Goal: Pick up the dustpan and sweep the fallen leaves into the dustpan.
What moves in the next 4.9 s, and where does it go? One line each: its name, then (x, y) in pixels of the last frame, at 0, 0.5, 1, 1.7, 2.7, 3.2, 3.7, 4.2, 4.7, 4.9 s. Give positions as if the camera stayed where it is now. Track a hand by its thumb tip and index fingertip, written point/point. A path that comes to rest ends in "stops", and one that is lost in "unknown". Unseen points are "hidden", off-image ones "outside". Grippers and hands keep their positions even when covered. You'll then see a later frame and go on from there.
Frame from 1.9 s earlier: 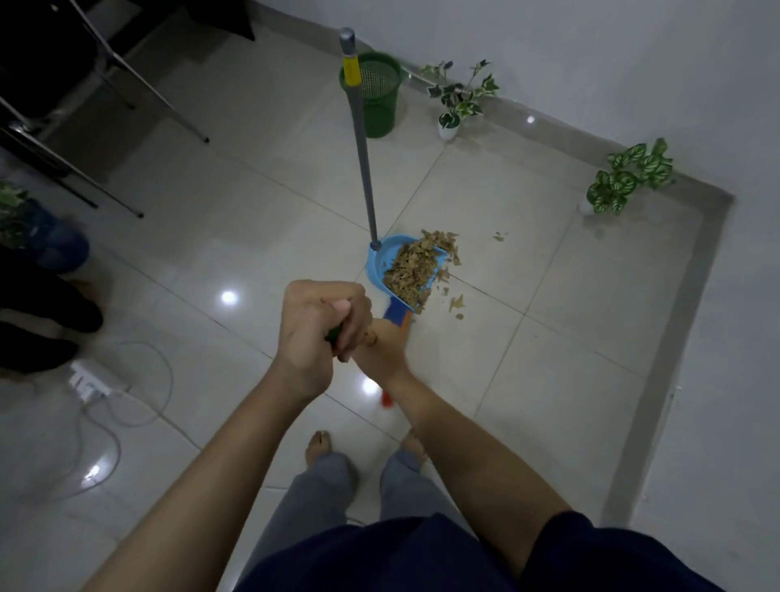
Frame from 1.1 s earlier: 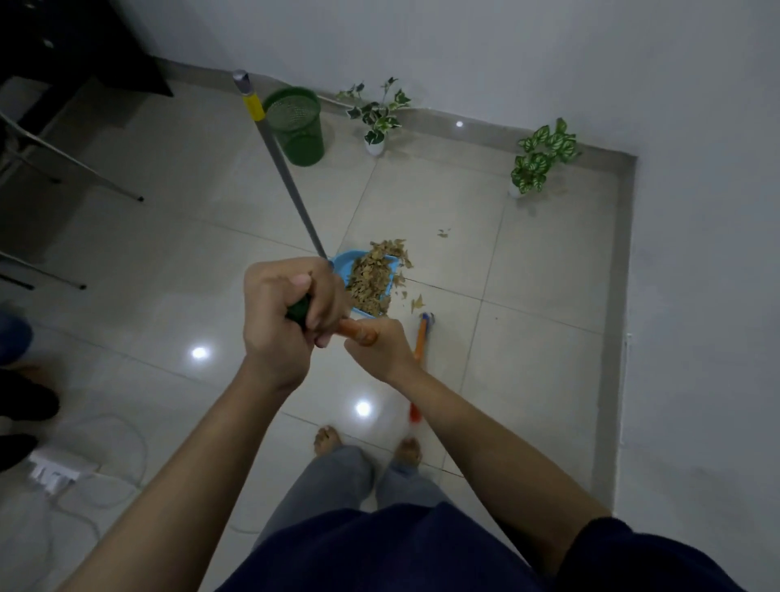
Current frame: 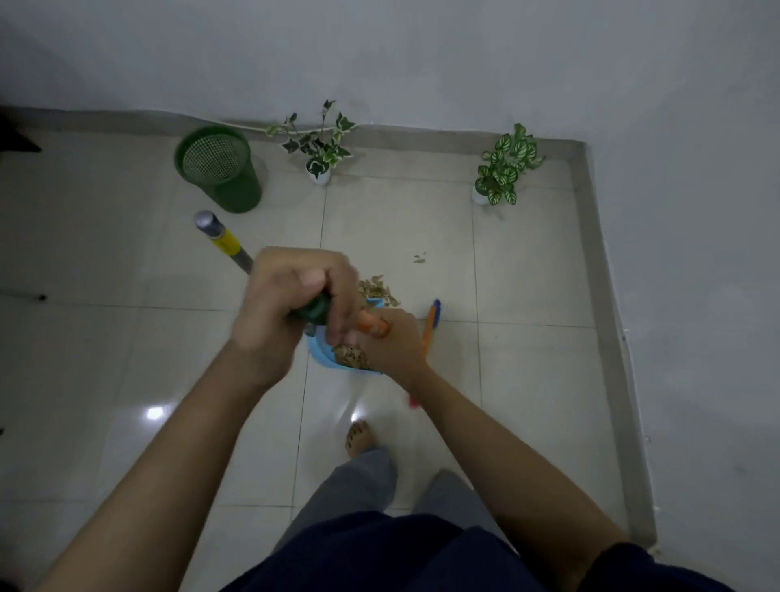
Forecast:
orange-handled broom with multicolored bristles: (380, 326) (329, 329) (322, 314) (386, 274) (486, 276) (444, 290) (413, 301) (408, 320) (385, 272) (363, 226)
blue dustpan with long gray handle: (323, 338) (323, 338) (323, 338) (323, 338) (323, 338) (308, 332) (260, 335) stops
pile of dry brown leaves: (355, 352) (355, 352) (355, 352) (355, 352) (355, 352) (343, 329) (294, 333) stops
right hand: (358, 323)/(371, 344) (311, 333)/(308, 342) (309, 314)/(323, 334) (369, 283)/(384, 294) (481, 295)/(482, 291) (441, 312)/(442, 305) (415, 323)/(409, 318) (413, 333)/(408, 331) (378, 285)/(382, 271) (360, 267)/(366, 274)

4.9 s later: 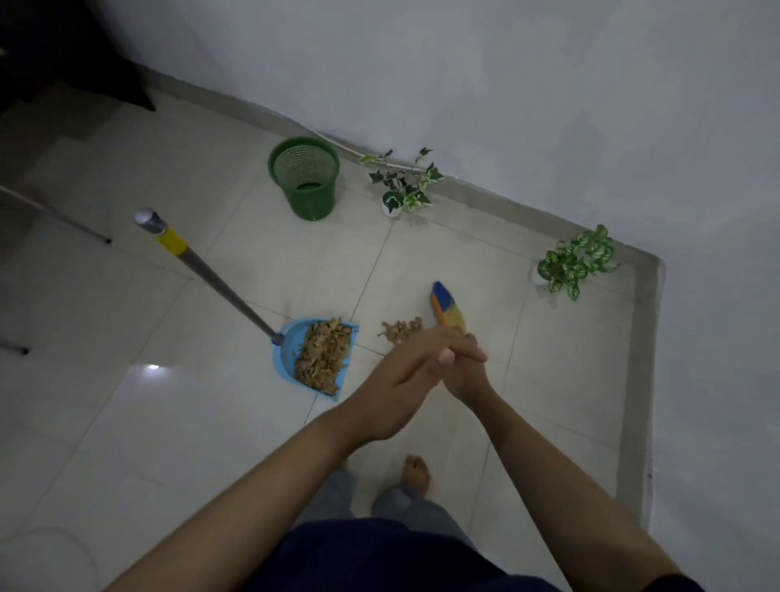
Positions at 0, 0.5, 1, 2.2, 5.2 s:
orange-handled broom with multicolored bristles: (452, 320) (437, 385) (441, 521) outside (239, 421)
left hand: (453, 336)/(476, 353) (420, 382)/(441, 418) outside outside (127, 424)/(78, 517)
right hand: (427, 344)/(429, 351) (415, 375)/(427, 384) (404, 476)/(428, 487) (537, 563)/(542, 577) (240, 390)/(251, 410)

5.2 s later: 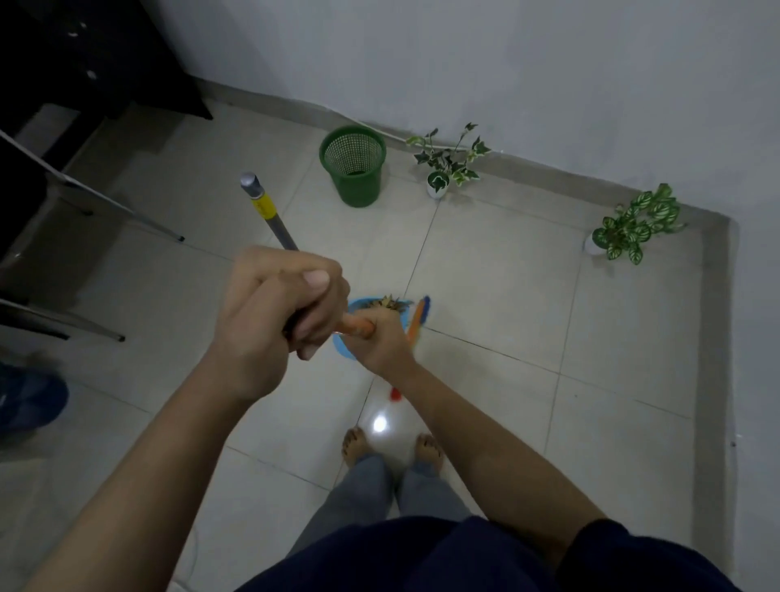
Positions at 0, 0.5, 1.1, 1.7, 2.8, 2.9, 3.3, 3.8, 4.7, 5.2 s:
orange-handled broom with multicolored bristles: (366, 327) (597, 413) (437, 338) (417, 348) (411, 370) (418, 372) (383, 356) (398, 356) (499, 324) (473, 353)
pile of dry brown leaves: (385, 305) (385, 305) (385, 305) (385, 305) (385, 305) (385, 305) (385, 305) (385, 305) (385, 305) (371, 327)
left hand: (335, 269)/(317, 328) (619, 363)/(597, 400) (444, 306)/(459, 356) (379, 338)/(397, 377) (388, 330)/(367, 392) (399, 333)/(374, 386) (349, 311)/(346, 370) (413, 311)/(417, 370) (543, 259)/(529, 309) (286, 258)/(286, 237)
right hand: (342, 326)/(352, 344) (560, 411)/(576, 428) (401, 341)/(408, 353) (412, 362)/(421, 353) (385, 372)/(400, 385) (395, 374)/(409, 387) (352, 357)/(366, 375) (365, 358)/(382, 363) (481, 304)/(474, 311) (485, 370)/(476, 369)

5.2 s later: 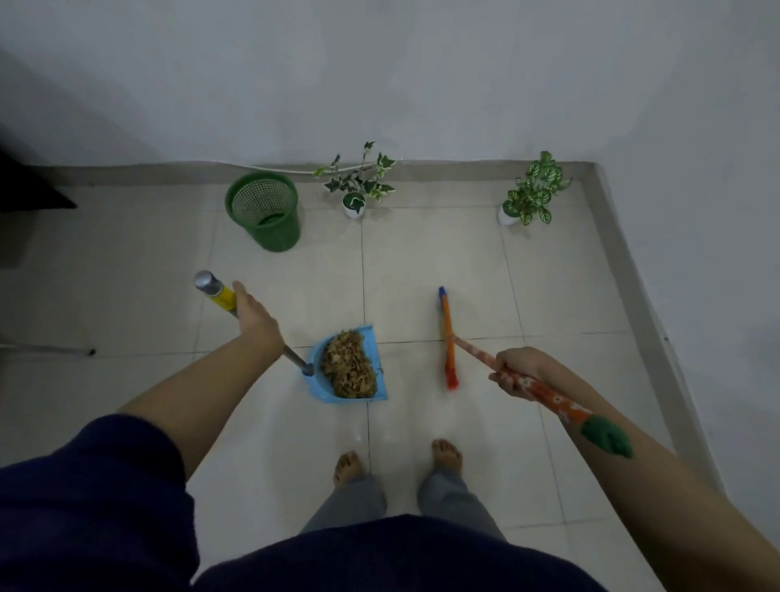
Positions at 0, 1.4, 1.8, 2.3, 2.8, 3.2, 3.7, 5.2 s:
orange-handled broom with multicolored bristles: (487, 360) (448, 380) (409, 349) (549, 355) (546, 370) (510, 328) (433, 419) (205, 509)
blue dustpan with long gray handle: (319, 369) (279, 373) stops
pile of dry brown leaves: (349, 364) (306, 366) stops
left hand: (270, 340)/(259, 317) (235, 327)/(242, 310) (396, 335)/(431, 353) unknown
right hand: (503, 370)/(499, 373) (437, 373)/(433, 370) (399, 352)/(400, 350) (533, 356)/(555, 354) (514, 376)/(520, 385) (467, 334)/(481, 339) (403, 431)/(421, 428) (230, 466)/(228, 487)

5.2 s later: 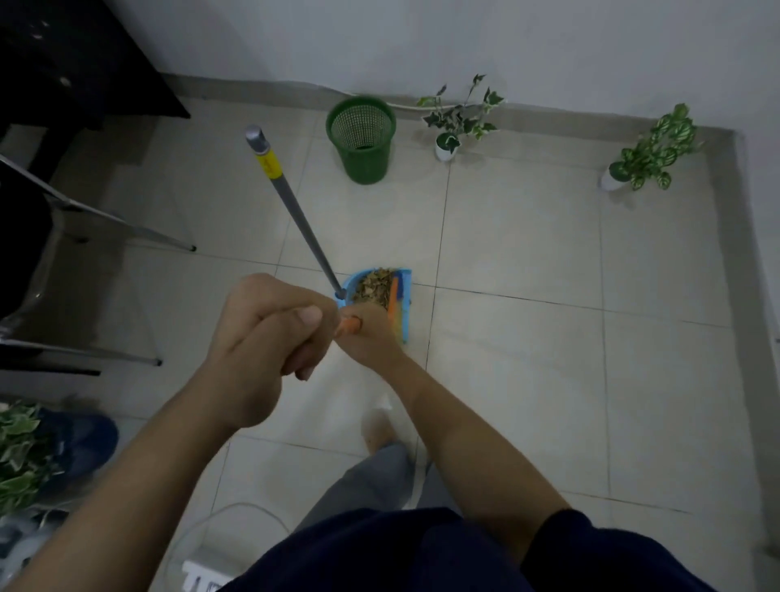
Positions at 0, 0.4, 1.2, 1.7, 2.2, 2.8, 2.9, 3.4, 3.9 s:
orange-handled broom with multicolored bristles: (353, 325) (414, 339) (405, 312) (464, 257) (514, 258) (478, 248) (464, 246) (436, 257) (417, 251)
blue dustpan with long gray handle: (352, 295) (352, 295) (352, 295) (352, 295) (352, 295) (332, 273) (320, 265) (255, 221) (193, 188)
pile of dry brown leaves: (374, 289) (374, 289) (374, 289) (374, 289) (374, 289) (364, 287) (355, 282) (309, 263) (300, 249)
left hand: (324, 295)/(303, 356) (392, 328)/(382, 383) (386, 319)/(379, 370) (453, 219)/(448, 281) (338, 211)/(336, 195) (243, 184)/(242, 183) (227, 176)/(228, 173) (197, 177)/(198, 181) (243, 180)/(254, 175)
right hand: (345, 325)/(347, 338) (394, 344)/(403, 349) unknown

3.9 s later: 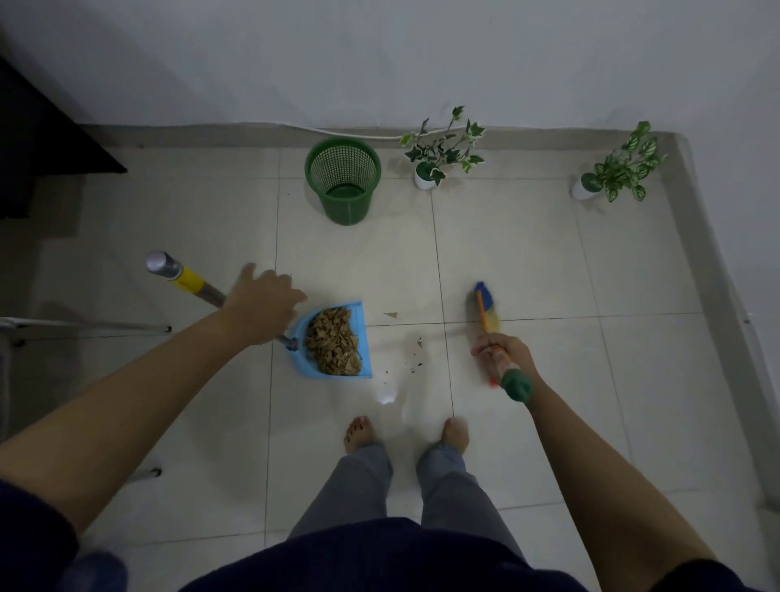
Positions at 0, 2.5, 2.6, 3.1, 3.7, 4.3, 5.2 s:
orange-handled broom with multicolored bristles: (498, 350) (482, 431) (459, 436) (421, 417) (437, 445) (416, 466) (380, 412)
left hand: (299, 311)/(303, 296) (501, 490)/(482, 570) (475, 482)/(461, 565) (419, 443)/(421, 495) (425, 459)/(444, 541) (407, 532)/outside (327, 436)/(351, 496)
right hand: (483, 359)/(472, 362) (402, 392)/(402, 392) (422, 390)/(420, 397) (397, 401)/(405, 412) (411, 424)/(413, 435) (383, 429)/(395, 435) (368, 396)/(385, 405)

